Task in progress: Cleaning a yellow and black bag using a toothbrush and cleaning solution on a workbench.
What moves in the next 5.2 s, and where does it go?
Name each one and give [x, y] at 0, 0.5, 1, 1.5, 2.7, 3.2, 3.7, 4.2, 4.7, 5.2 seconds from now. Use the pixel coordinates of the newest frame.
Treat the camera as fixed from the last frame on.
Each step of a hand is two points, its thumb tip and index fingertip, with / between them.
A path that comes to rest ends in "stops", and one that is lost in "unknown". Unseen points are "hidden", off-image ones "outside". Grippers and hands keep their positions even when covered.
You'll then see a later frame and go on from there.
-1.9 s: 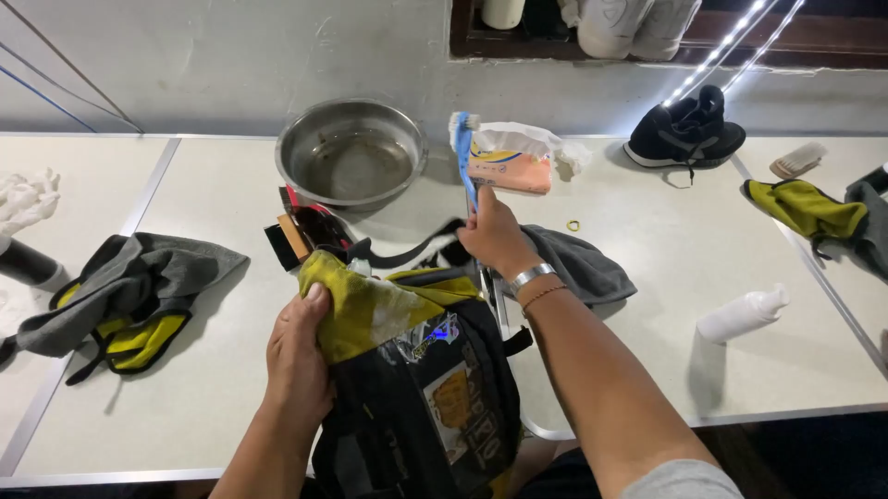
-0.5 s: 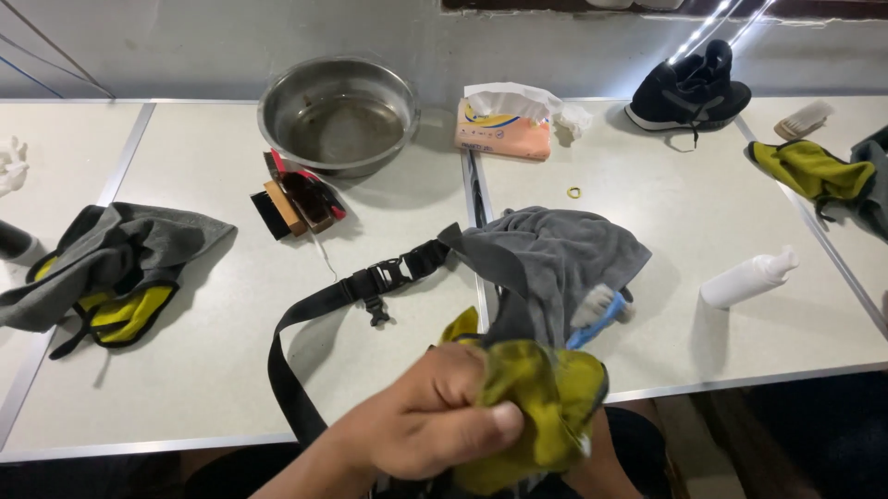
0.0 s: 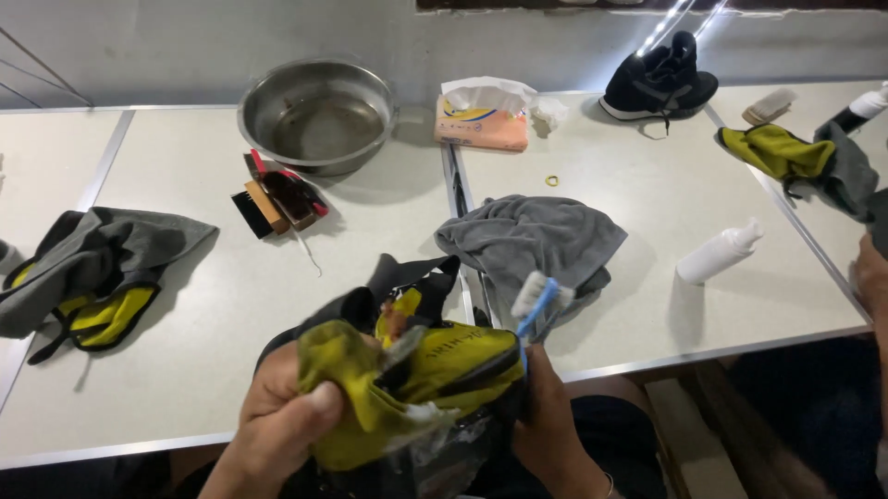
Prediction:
yellow and black waist bag: [409, 409] [407, 399] [384, 375] [376, 365] [358, 384] [357, 361] [363, 362] [436, 277] [431, 268] [425, 289]
blue cleaning toothbrush: [531, 319] [516, 294] [521, 320] [479, 317] [484, 306] [456, 280] [513, 264] [570, 87] [503, 115] [447, 345]
left hand: [334, 392]/[374, 410] [328, 297]/[355, 306] [284, 243]/[302, 254] [288, 230]/[300, 233] [258, 271]/[241, 246] [258, 234]/[274, 243] [252, 241]/[265, 246] [258, 240]/[292, 207] [298, 349]/[320, 328] [278, 387]/[277, 352]
right hand: [493, 389]/[501, 364] [482, 366]/[495, 355] [500, 391]/[491, 355] [457, 384]/[480, 325] [494, 349]/[499, 330] [480, 314]/[480, 300] [505, 317]/[519, 301] [549, 139]/[563, 111] [489, 164]/[498, 151] [461, 357]/[443, 373]

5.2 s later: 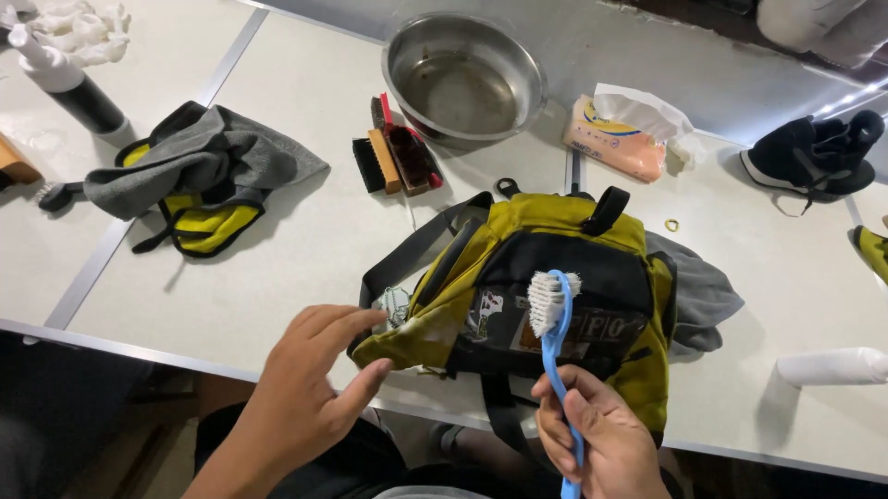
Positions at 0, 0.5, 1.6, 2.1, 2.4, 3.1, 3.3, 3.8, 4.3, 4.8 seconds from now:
yellow and black waist bag: [544, 302] [556, 299] [572, 292] [571, 286] [568, 285] stops
blue cleaning toothbrush: [552, 367] [573, 330] [537, 303] [543, 377] [537, 374] [510, 354] [527, 293] [533, 332] [518, 357] [488, 359]
left hand: [389, 361]/[387, 320] [421, 323]/[418, 348] [448, 354]/[451, 339] [434, 348]/[439, 331] [432, 337]/[432, 326] [430, 339]/[433, 337] [434, 344]/[434, 340] [429, 331]/[436, 332] [425, 327]/[429, 336] [430, 325]/[428, 330]
right hand: [567, 386]/[539, 394] [585, 347]/[567, 314] [592, 343]/[530, 296] [605, 415]/[543, 373] [600, 417]/[534, 369] [567, 396]/[505, 346] [585, 336]/[523, 283] [593, 371]/[530, 324] [572, 399]/[510, 353] [544, 405]/[482, 354]

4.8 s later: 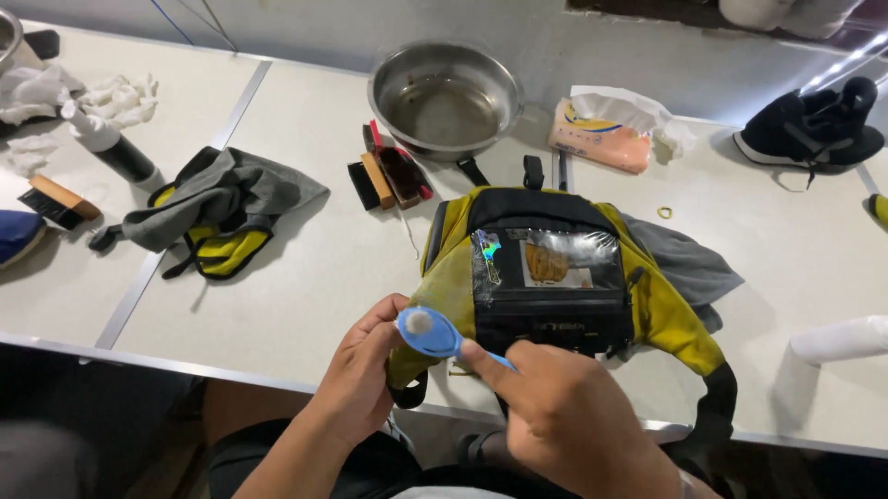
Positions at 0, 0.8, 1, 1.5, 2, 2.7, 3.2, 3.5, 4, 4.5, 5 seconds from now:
yellow and black waist bag: [544, 277] [547, 277] [547, 277] [539, 277] [543, 273] [536, 271] [530, 268] [532, 271] [534, 275] [524, 276] [525, 270]
blue cleaning toothbrush: [469, 349] [480, 318] [502, 321] [495, 354] [475, 316] [488, 340] [460, 338] [559, 354] [577, 358] [568, 274] [514, 274]
left hand: [416, 322]/[414, 327] [409, 326]/[421, 330] [406, 324]/[414, 334] [400, 319]/[404, 327] [407, 323]/[416, 325] [400, 327]/[405, 337] [395, 317]/[400, 321] [398, 324]/[403, 330] [433, 351]/[432, 332] [428, 331]/[444, 321] [427, 327]/[432, 325]
right hand: [527, 389]/[461, 344] [530, 353]/[467, 304] [564, 359]/[497, 314] [546, 381]/[487, 338] [527, 363]/[468, 307] [539, 375]/[480, 333] [520, 383]/[451, 330] [567, 368]/[553, 324] [575, 354]/[547, 352] [521, 285]/[567, 300] [457, 310]/[511, 304]

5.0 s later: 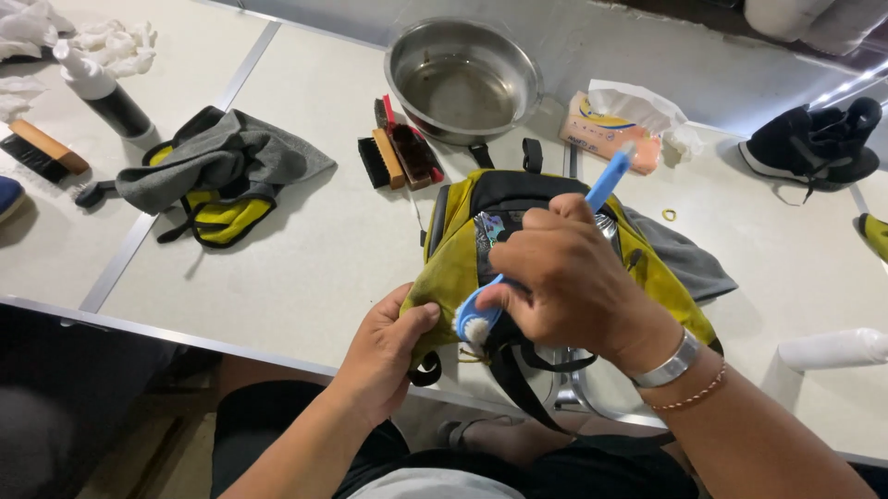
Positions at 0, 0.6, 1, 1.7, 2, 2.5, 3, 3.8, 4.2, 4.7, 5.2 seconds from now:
yellow and black waist bag: [541, 261] [543, 261] [543, 264] [544, 268] [546, 261] [546, 269] [554, 261] [555, 267] [557, 269] [556, 269] [557, 261]
blue cleaning toothbrush: [534, 263] [538, 285] [572, 259] [575, 251] [546, 278] [586, 228] [501, 264] [525, 254] [514, 254] [520, 285] [546, 298]
left hand: [438, 311]/[442, 309] [440, 305]/[452, 299] [440, 307]/[456, 298] [441, 308]/[455, 299] [441, 305]/[450, 301] [440, 310]/[455, 292] [446, 314]/[458, 295] [447, 323]/[462, 302] [452, 334]/[467, 321] [448, 337]/[465, 312] [446, 317]/[459, 306]
right hand: [473, 296]/[530, 293] [502, 274]/[542, 289] [516, 264]/[569, 277] [526, 249]/[567, 276] [499, 289]/[534, 315] [545, 214]/[577, 229] [436, 284]/[487, 284] [461, 271]/[516, 275] [450, 266]/[505, 279] [458, 295]/[518, 303] [471, 319]/[540, 331]

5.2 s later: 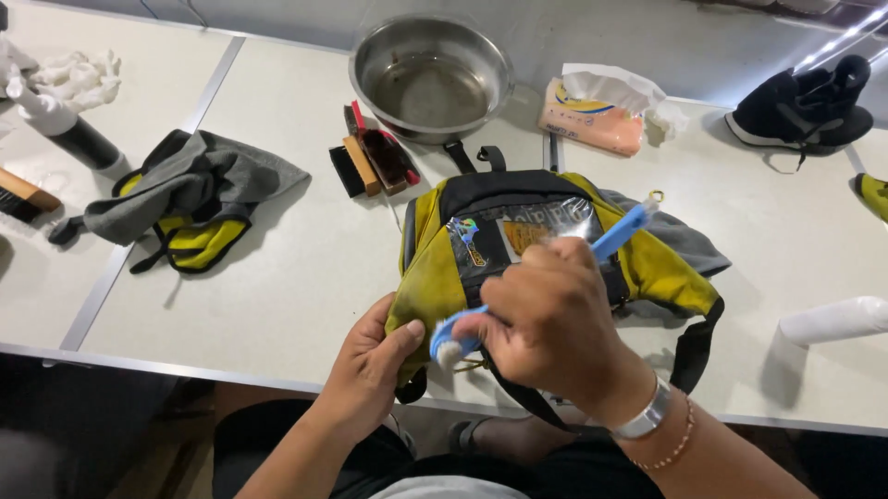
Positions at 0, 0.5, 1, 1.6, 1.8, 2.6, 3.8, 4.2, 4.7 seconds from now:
blue cleaning toothbrush: [527, 294] [530, 273] [556, 248] [519, 264] [552, 232] [689, 301] [691, 281] stops
white foam pump bottle: [835, 320] [835, 320] [835, 320] [835, 320] [835, 320] [835, 320] [851, 311] [587, 392] [452, 347]
left hand: [421, 324]/[436, 311] [422, 324]/[439, 308] [417, 317]/[436, 295] [415, 309]/[431, 291] [413, 308]/[430, 292] [401, 328]/[402, 335] [323, 348]/[347, 343] [346, 355]/[368, 337] [380, 346]/[400, 320]
right hand: [445, 324]/[515, 332] [453, 297]/[512, 309] [484, 280]/[539, 287] [459, 286]/[509, 309] [484, 264]/[538, 286] [700, 309]/[699, 298] [821, 296]/[865, 306] [549, 418]/[590, 331] [446, 374]/[416, 293]

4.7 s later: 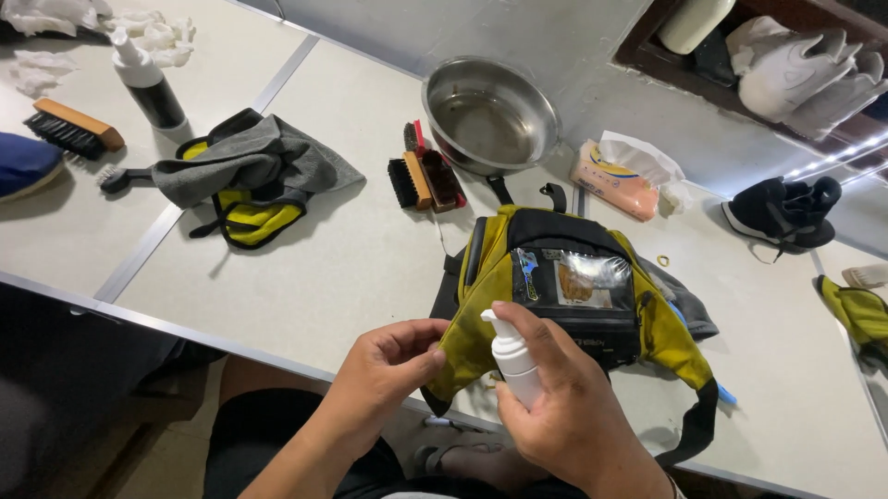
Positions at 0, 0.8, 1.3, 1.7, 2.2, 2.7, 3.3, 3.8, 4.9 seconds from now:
blue cleaning toothbrush: [690, 340] [690, 340] [690, 340] [690, 340] [681, 321] [706, 308] [519, 346] [505, 365] [498, 374]
white foam pump bottle: [516, 363] [510, 368] [845, 378] [813, 387] [801, 388] stops
left hand: [445, 352]/[460, 331] [439, 360]/[455, 331] [393, 381]/[404, 345] [359, 367]/[377, 350] [442, 364]/[439, 338] [452, 378]/[451, 330] [461, 378]/[468, 328] [450, 376]/[451, 328] [438, 368]/[448, 318]
right hand: [506, 387]/[497, 307] [494, 392]/[498, 314] [825, 367]/[882, 360] [793, 373]/[852, 374] [681, 335]/[688, 316] [699, 333]/[726, 298] [553, 382]/[511, 318] [545, 405]/[494, 341] [510, 405]/[466, 337]

